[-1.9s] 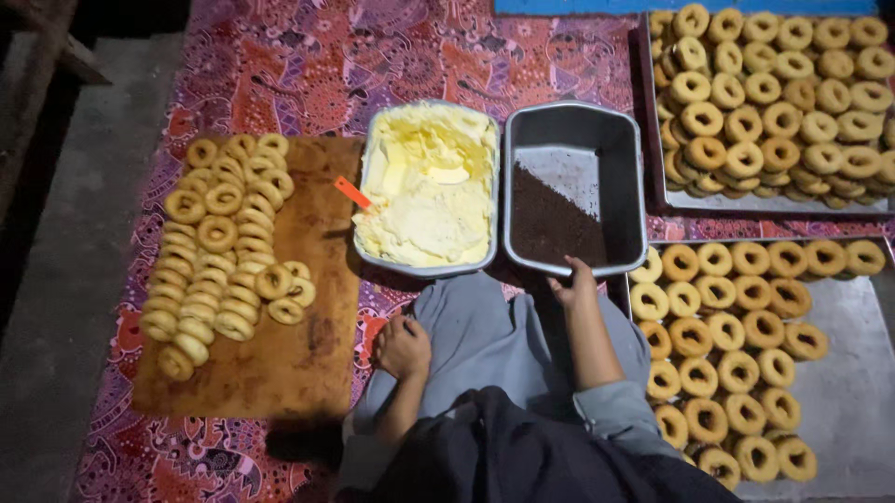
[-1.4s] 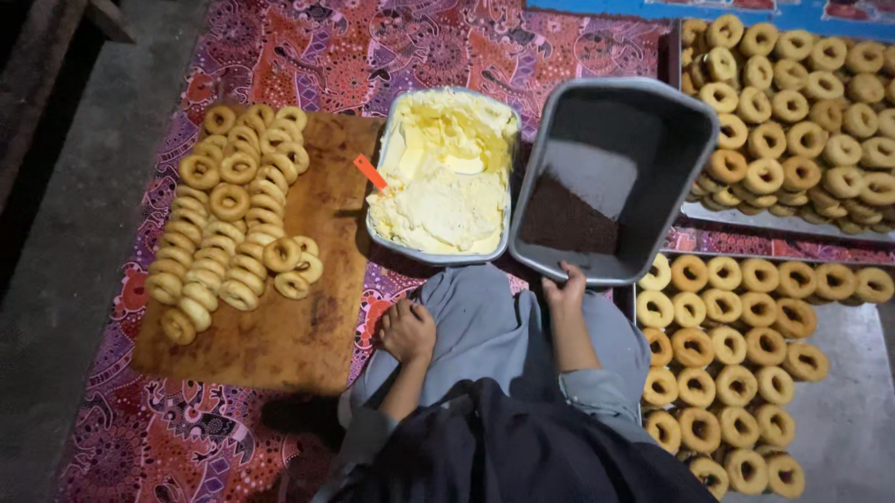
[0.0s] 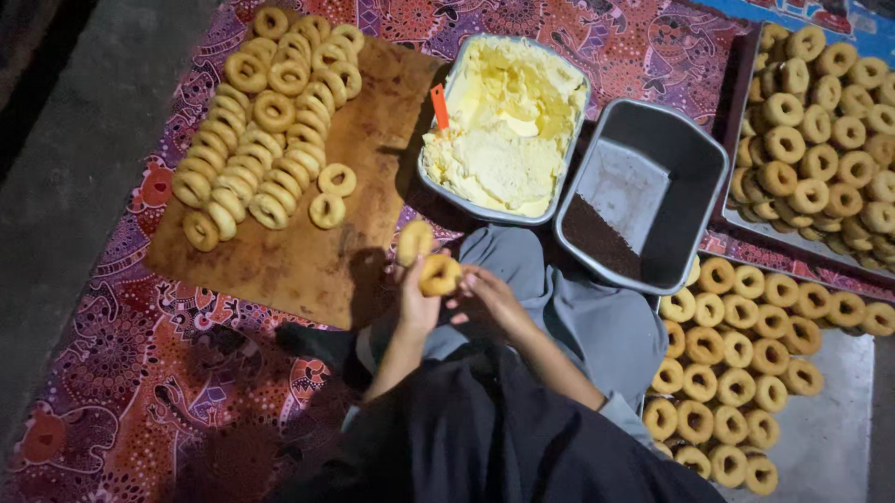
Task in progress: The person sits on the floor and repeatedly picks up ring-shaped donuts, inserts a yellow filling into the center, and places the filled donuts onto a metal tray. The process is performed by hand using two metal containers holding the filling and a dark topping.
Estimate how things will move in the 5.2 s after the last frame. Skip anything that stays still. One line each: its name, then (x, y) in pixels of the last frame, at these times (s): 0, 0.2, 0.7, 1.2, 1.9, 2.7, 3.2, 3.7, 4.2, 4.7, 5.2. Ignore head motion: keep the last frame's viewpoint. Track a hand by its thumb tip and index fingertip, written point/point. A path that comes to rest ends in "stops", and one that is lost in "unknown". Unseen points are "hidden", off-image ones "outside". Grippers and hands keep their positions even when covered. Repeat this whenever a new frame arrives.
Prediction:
golden brown ring donut: (439, 274) (475, 284) (460, 262) (436, 218) (435, 232) (454, 225) (451, 239) (493, 240) (632, 210) (633, 228) (753, 282)
pale ring donut: (414, 243) (437, 250) (490, 227) (499, 169) (483, 182) (501, 187) (459, 209) (535, 221) (633, 244) (685, 222) (742, 279)
left hand: (415, 259)/(421, 242) (420, 263)/(438, 245) (449, 273)/(460, 262) (435, 232)/(415, 226) (414, 230)/(428, 221) (433, 234)/(447, 223) (437, 241)/(447, 227) (474, 247)/(484, 238) (614, 231)/(609, 227) (607, 227)/(616, 225) (652, 246)/(650, 227)
right hand: (475, 277)/(463, 272) (491, 279)/(487, 264) (491, 248)/(490, 225) (503, 194)/(497, 176) (488, 215)/(479, 199) (491, 208)/(482, 193) (478, 228)/(469, 212) (527, 250)/(525, 233) (638, 249)/(639, 239) (678, 247)/(689, 231) (753, 292)/(740, 280)

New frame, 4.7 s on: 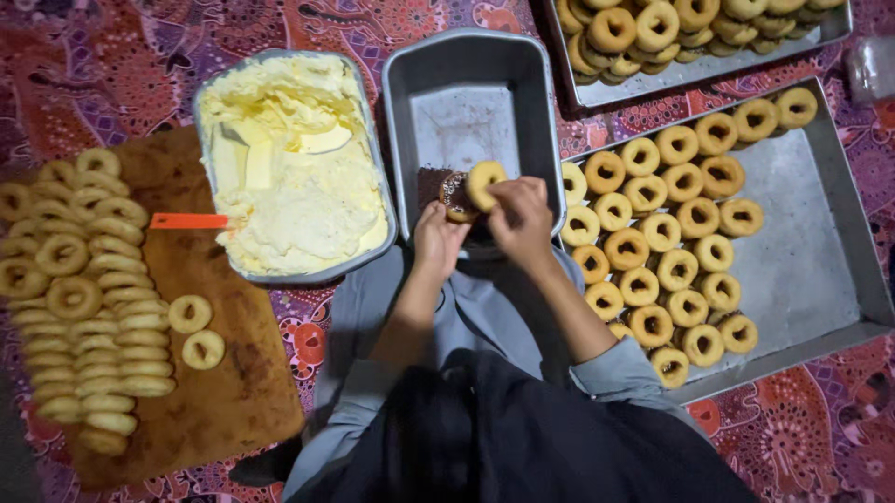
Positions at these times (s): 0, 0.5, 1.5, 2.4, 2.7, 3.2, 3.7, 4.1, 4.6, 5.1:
golden brown ring donut: (459, 197) (574, 203) hidden hidden hidden hidden hidden hidden hidden hidden
pale ring donut: (485, 184) (574, 188) (731, 246) stops
golden ring donut: (203, 349) (203, 349) (186, 360) (352, 303) (296, 348) (285, 314) (289, 254) (292, 258) (300, 307) (452, 188)
golden ring donut: (189, 313) (189, 313) (189, 313) (283, 339) (297, 321) (313, 318) (307, 309) (308, 314) (308, 314) (388, 257)
left hand: (442, 201)/(449, 195) (483, 210)/(471, 190) (206, 352)/(161, 367) (266, 372)/(267, 335) (277, 348)/(299, 320) (273, 324)/(294, 297) (267, 331)/(289, 298) (268, 336)/(288, 304) (277, 334)/(297, 300) (366, 264)/(379, 246)
right hand: (498, 208)/(495, 190) (603, 198)/(591, 186) (730, 244)/(752, 240) (334, 323)/(332, 303) (305, 387)/(281, 366) (285, 322)/(273, 309) (285, 295)/(277, 284) (292, 299)/(286, 288) (307, 340)/(283, 327) (441, 209)/(445, 195)

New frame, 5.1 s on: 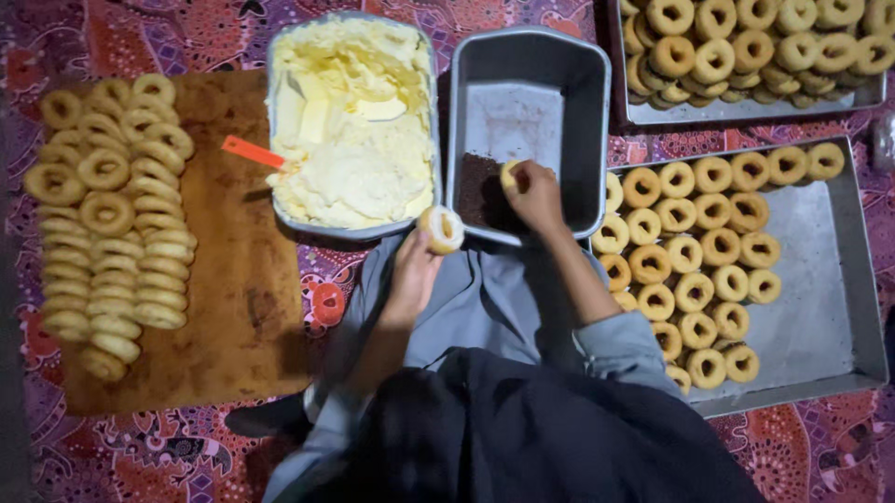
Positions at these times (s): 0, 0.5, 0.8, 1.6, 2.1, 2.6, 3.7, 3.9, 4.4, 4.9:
golden ring donut: (512, 176) (553, 195) (515, 175) (779, 322) (756, 317) stops
golden ring donut: (441, 229) (496, 171) (501, 195) (787, 332) hidden hidden hidden hidden hidden hidden
golden ring donut: (158, 316) (158, 316) (158, 316) (158, 316) (158, 316) (136, 315) (332, 292) (338, 199) (341, 176) (315, 227)
golden ring donut: (161, 299) (161, 299) (161, 299) (161, 299) (161, 299) (161, 299) (337, 300) (339, 282) (339, 255) (331, 255)
left hand: (424, 230)/(436, 216) (491, 179)/(493, 180) (494, 183)/(507, 171) (386, 271)/(378, 258) (252, 322)/(200, 338) (147, 294)/(106, 306) (309, 293)/(322, 279) (303, 279)/(325, 267) (298, 258)/(323, 240) (305, 263)/(326, 243)
right hand: (502, 192)/(507, 180) (570, 182)/(562, 171) (542, 187)/(551, 167) (807, 315)/(805, 312) (780, 300)/(819, 312) (590, 248)/(607, 232) (343, 320)/(333, 291) (347, 228)/(328, 212) (330, 215)/(314, 199) (337, 248)/(315, 229)

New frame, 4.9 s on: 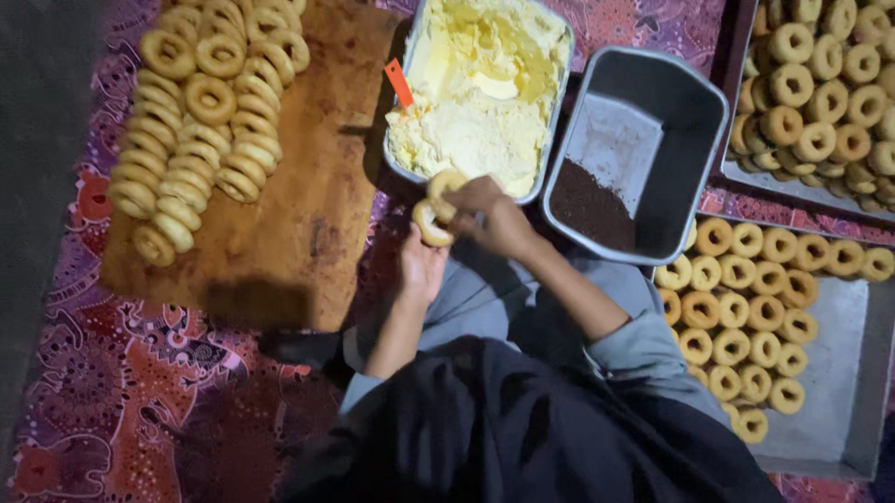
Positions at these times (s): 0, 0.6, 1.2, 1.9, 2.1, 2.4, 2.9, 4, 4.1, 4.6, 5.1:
golden ring donut: (447, 191) (471, 237) (598, 214) (615, 191) (646, 214) (791, 371) (800, 428) (792, 420) stops
golden ring donut: (432, 222) (451, 220) (563, 209) (591, 205) (634, 208) (786, 374) hidden hidden hidden hidden hidden
golden brown ring donut: (236, 186) (236, 186) (236, 186) (236, 186) (236, 186) (236, 186) (236, 186) (400, 228) (449, 241) (434, 208) (458, 153)
golden ring donut: (243, 170) (243, 170) (243, 170) (243, 170) (243, 170) (243, 170) (243, 170) (387, 225) (428, 244) (427, 250) (435, 214)
left hand: (413, 223)/(433, 210) (433, 226)/(456, 212) (571, 210)/(569, 206) (605, 186)/(622, 178) (629, 202)/(634, 202) (565, 216)/(566, 205) (366, 235)/(366, 233) (394, 240)/(361, 227) (429, 249)/(404, 235) (406, 237)/(409, 236) (409, 207)/(431, 196)
right hand: (466, 216)/(456, 192) (501, 261)/(492, 241) (620, 209)/(624, 199) (673, 204)/(695, 184) (695, 225)/(698, 212) (822, 389)/(818, 387) (837, 416)/(821, 425) (458, 239)/(454, 222) (456, 234)/(458, 223) (448, 227)/(446, 205) (455, 191)/(452, 176)

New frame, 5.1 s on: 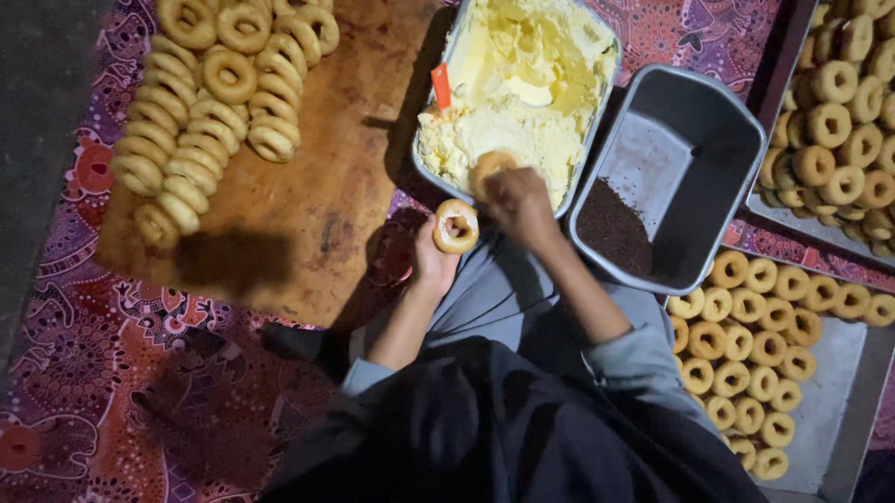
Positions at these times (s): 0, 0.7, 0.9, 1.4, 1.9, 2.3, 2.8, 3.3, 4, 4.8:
golden brown ring donut: (494, 173) (482, 186) (501, 182) (489, 191) (618, 205) (679, 230) (722, 223) (808, 322) (842, 331) (822, 337)
golden ring donut: (454, 226) (452, 219) (454, 227) (450, 229) (534, 233) (640, 209) (626, 224) (787, 325) hidden hidden
golden ring donut: (270, 144) (270, 144) (270, 144) (270, 144) (270, 144) (270, 144) (270, 144) (270, 144) (270, 144) (242, 125)
left hand: (429, 217)/(453, 208) (429, 223)/(446, 205) (423, 221)/(445, 205) (418, 228)/(443, 208) (506, 228)/(521, 220) (615, 224)/(617, 215) (608, 214)/(624, 209) (605, 254)/(605, 247) (519, 230)/(487, 211) (276, 129)/(236, 115)
right hand: (485, 213)/(485, 198) (489, 214)/(488, 197) (496, 206)/(491, 188) (489, 213)/(487, 195) (598, 220)/(605, 206) (677, 243)/(675, 228) (673, 241)/(697, 223) (788, 331)/(784, 330) (834, 328)/(830, 321) (741, 296)/(768, 299)

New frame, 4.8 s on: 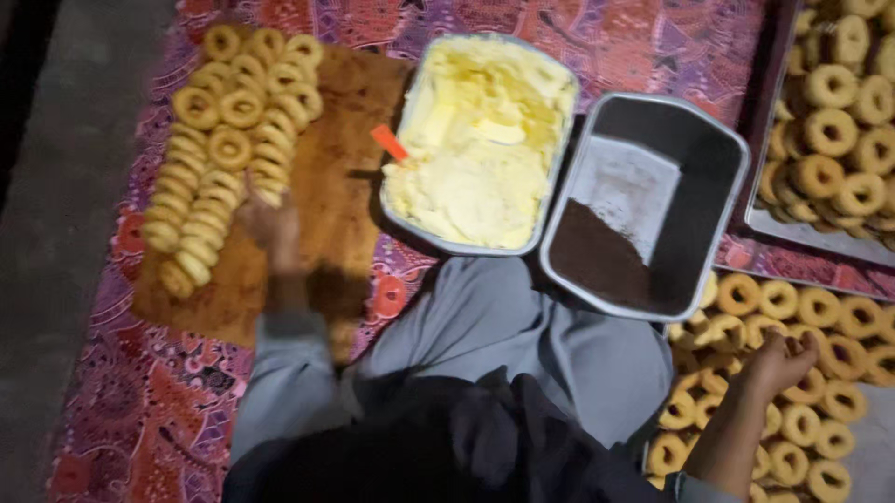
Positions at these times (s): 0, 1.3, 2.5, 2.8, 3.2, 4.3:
golden ring donut: (266, 193) (446, 253) (463, 205) (435, 235) (499, 241) (658, 233)
golden ring donut: (268, 176) (428, 281) (424, 247) (423, 247) (467, 252) (632, 245)
left hand: (294, 192)/(261, 185) (407, 264)/(418, 261) (404, 248)/(421, 232) (413, 253)/(425, 236) (455, 258)/(467, 244) (618, 232)/(636, 225)
right hand: (780, 321)/(815, 323) (452, 268)/(453, 245) (455, 253)/(452, 228) (450, 263)/(442, 247) (497, 281)/(492, 264) (685, 255)/(716, 239)

